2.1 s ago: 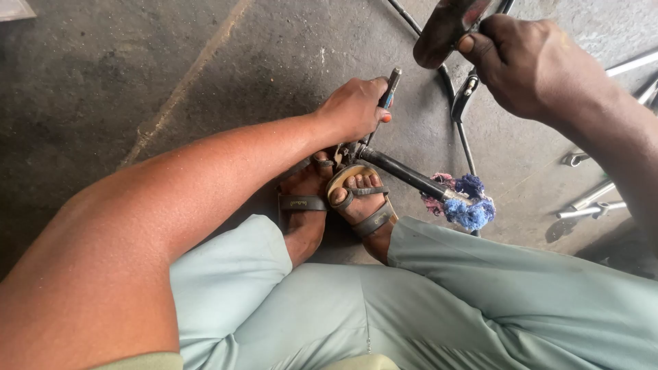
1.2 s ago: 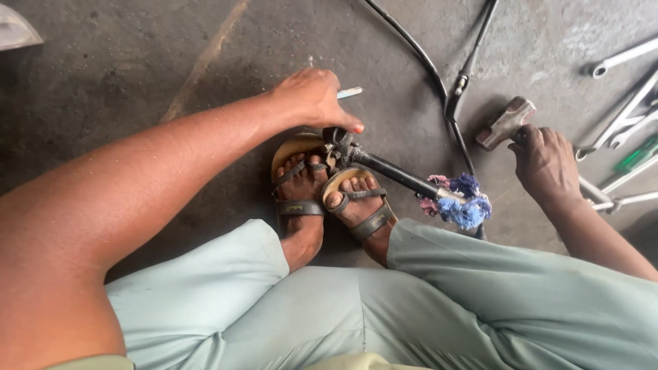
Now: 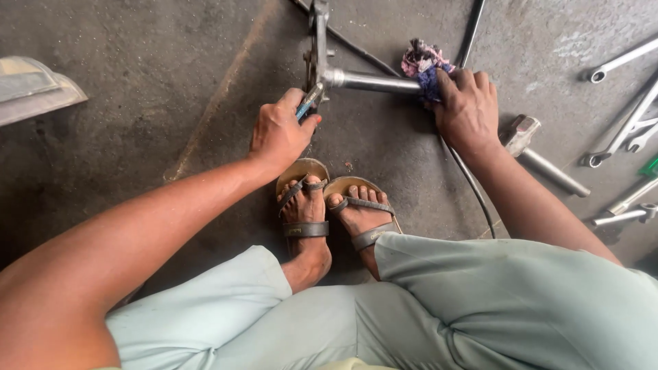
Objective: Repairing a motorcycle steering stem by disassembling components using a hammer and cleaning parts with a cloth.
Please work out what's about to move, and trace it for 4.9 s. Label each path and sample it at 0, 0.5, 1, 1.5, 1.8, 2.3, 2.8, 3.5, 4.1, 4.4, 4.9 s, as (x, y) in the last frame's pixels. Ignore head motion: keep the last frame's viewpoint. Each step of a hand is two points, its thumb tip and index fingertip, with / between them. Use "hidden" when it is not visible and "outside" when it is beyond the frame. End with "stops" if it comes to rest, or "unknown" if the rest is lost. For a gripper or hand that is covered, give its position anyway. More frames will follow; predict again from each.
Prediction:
blue steel chisel: (306, 105) (299, 86) (296, 47) (300, 69) (310, 82) (278, 61) (274, 69) (290, 111) (322, 78) (336, 43) (346, 37)
motorcycle steering stem: (358, 81) (357, 90) (363, 59) (374, 53) (376, 69) (368, 33) (368, 29) (352, 85) (359, 89) (361, 91) (359, 97)
blue and pink rag: (427, 70) (427, 74) (430, 70) (445, 56) (451, 65) (434, 81) (441, 64) stops
left hand: (321, 117)/(307, 115) (328, 117)/(295, 94) (315, 78)/(293, 74) (331, 96)/(308, 92) (340, 106)/(312, 90) (317, 60)/(299, 69) (314, 65)/(300, 72) (333, 118)/(299, 106) (336, 85)/(345, 60) (339, 52)/(342, 32) (354, 43)/(351, 37)
right hand: (435, 103)/(440, 70) (432, 111)/(431, 76) (429, 101)/(444, 80) (432, 77)/(462, 47) (432, 89)/(441, 24) (436, 100)/(445, 42) (424, 70)/(458, 26) (419, 109)/(432, 73) (420, 103)/(436, 75) (422, 103)/(438, 77) (421, 108)/(436, 79)

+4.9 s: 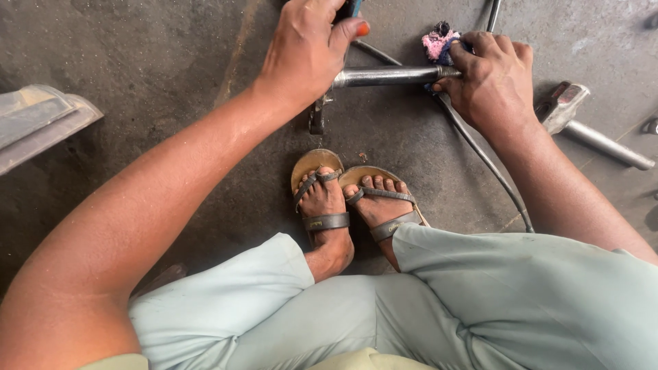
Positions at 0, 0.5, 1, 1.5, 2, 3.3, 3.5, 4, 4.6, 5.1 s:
short steel sledge hammer: (573, 124) (573, 124) (573, 124) (573, 124) (573, 124) (563, 123) (554, 137) (547, 140) (563, 138) (561, 73)
blue steel chisel: (351, 12) (352, 20) (341, 14) (346, 20) (344, 20) (346, 26) (343, 30) (340, 40) (352, 39) (359, 52)
left hand: (358, 19)/(355, 12) (352, 37)/(354, 23) (343, 31)/(348, 22) (355, 46)/(351, 38) (354, 39)/(348, 34) (356, 57)/(351, 52) (356, 57)/(353, 51) (344, 67)/(340, 62) (359, 59)/(361, 53) (368, 71)/(362, 69)
right hand: (437, 87)/(455, 54) (444, 82)/(459, 50) (444, 84)/(461, 50) (441, 92)/(460, 52) (441, 91)/(460, 56) (567, 160)/(574, 153) (555, 165)/(554, 168) (544, 174)/(537, 171) (550, 171)/(564, 157) (554, 127)/(550, 134)

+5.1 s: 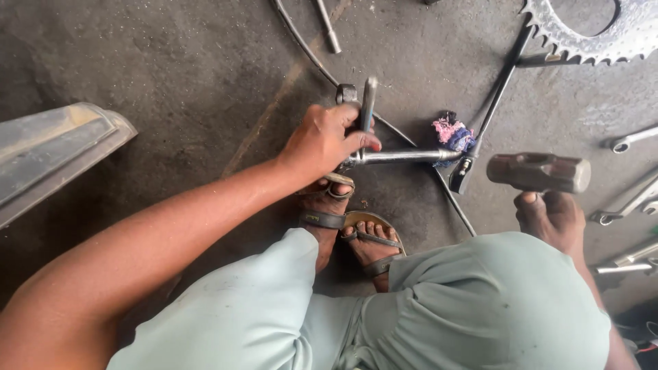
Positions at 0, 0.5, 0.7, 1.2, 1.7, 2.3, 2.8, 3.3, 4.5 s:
short steel sledge hammer: (539, 179) (510, 138) (507, 132) (507, 116) (462, 83) (466, 133) (516, 119) (464, 36) (489, 147)
blue steel chisel: (366, 118) (378, 125) (370, 122) (370, 125) (380, 122) (371, 114) (365, 99) stops
left hand: (372, 136)/(367, 133) (382, 151)/(361, 137) (377, 140)/(361, 131) (365, 142)/(366, 120) (369, 132)/(377, 116) (364, 132)/(366, 116) (364, 115)/(363, 110) (369, 118)/(371, 112) (369, 123)/(367, 103)
right hand: (531, 190)/(527, 193) (497, 160)/(507, 157) (495, 154)/(506, 154) (488, 142)/(500, 137) (462, 118)/(465, 89) (469, 163)/(476, 134) (500, 143)/(515, 138) (471, 58)/(489, 55) (489, 157)/(492, 173)

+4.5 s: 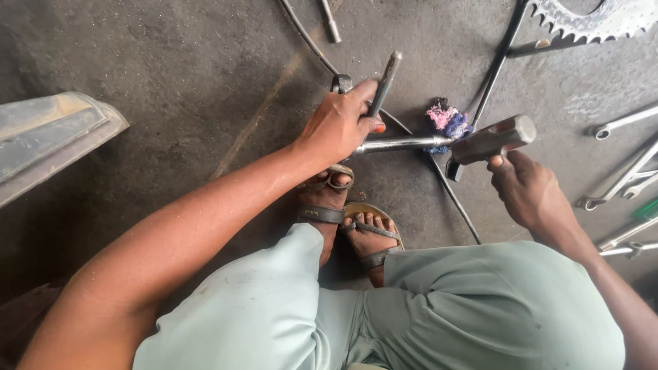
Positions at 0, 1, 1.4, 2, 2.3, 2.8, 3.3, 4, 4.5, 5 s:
short steel sledge hammer: (497, 144) (474, 44) (462, 10) (495, 154) (498, 165) (506, 147) (514, 143) (621, 102) (516, 187) (504, 181)
blue steel chisel: (379, 98) (391, 104) (390, 105) (360, 91) (364, 89) (376, 120) (389, 150) (391, 134) (385, 148) (370, 179)
left hand: (380, 119)/(378, 99) (385, 126)/(375, 125) (385, 120)/(376, 119) (379, 109)/(370, 103) (366, 102)/(374, 82) (381, 142)/(371, 119) (377, 148)/(393, 134) (375, 134)/(391, 121) (375, 146)/(391, 133) (350, 180)/(363, 168)
right hand: (497, 154)/(498, 170) (471, 58)/(490, 58) (461, 71)/(480, 74) (504, 161)/(500, 178) (494, 171)/(495, 193) (500, 157)/(507, 168) (516, 162)/(519, 164) (596, 195)/(579, 170) (464, 186)/(452, 153) (497, 195)/(495, 179)

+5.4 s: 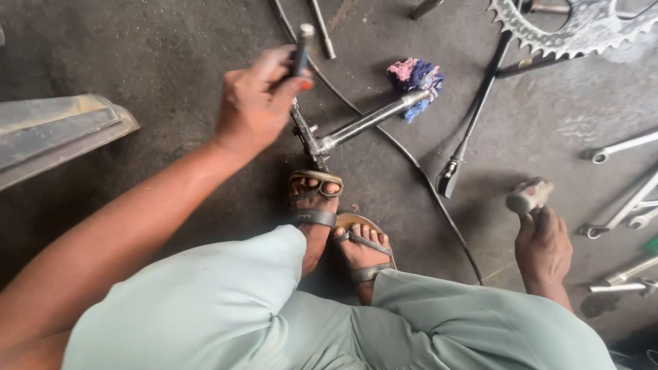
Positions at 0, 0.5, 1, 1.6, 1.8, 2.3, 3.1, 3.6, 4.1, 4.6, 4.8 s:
short steel sledge hammer: (531, 200) (481, 202) stops
blue steel chisel: (299, 62) (213, 133) (221, 112) (257, 93) (272, 99) (304, 110) (271, 102) (304, 139) (328, 182) (333, 190) (335, 185)
motorcycle steering stem: (350, 131) (350, 131) (323, 129) (326, 151) (324, 146) (322, 150) (318, 166) (330, 167) (343, 162) (349, 156) (349, 153)
left hand: (302, 78)/(299, 54) (215, 144)/(208, 125) (229, 128)/(221, 117) (257, 112)/(251, 98) (273, 117)/(269, 104) (307, 122)/(299, 114) (278, 109)/(272, 110) (311, 148)/(301, 138) (326, 188)/(329, 183) (333, 200)/(339, 192) (332, 198)/(336, 191)
right hand: (523, 218)/(537, 213) (412, 189)/(414, 171) (350, 126)/(343, 109) (350, 145)/(351, 135) (357, 138)/(353, 131) (346, 153)/(353, 122) (342, 174)/(349, 146) (347, 170)/(354, 137) (352, 166)/(362, 145) stops

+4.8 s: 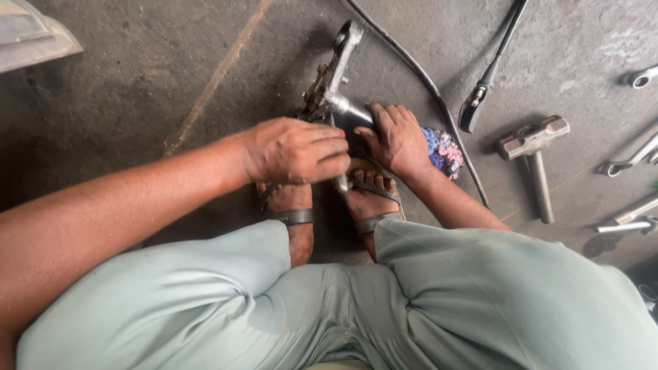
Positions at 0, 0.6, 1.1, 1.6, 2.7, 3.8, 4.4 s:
blue steel chisel: (337, 152) (278, 81) (295, 96) (307, 104) (367, 109) (332, 129) (245, 35)
motorcycle steering stem: (351, 110) (343, 143) (358, 148) (357, 145) (361, 149) (344, 109) (335, 131)
left hand: (334, 167)/(338, 159) (290, 80)/(282, 62) (302, 107)/(299, 96) (316, 117)/(314, 103) (369, 128)/(361, 104) (331, 134)/(332, 116) (271, 47)/(255, 40)
right hand: (358, 133)/(371, 107) (354, 150)/(372, 146) (373, 173)/(388, 167) (380, 154)/(386, 148) (379, 157)/(381, 146) (358, 104)/(363, 90) (348, 123)/(383, 112)

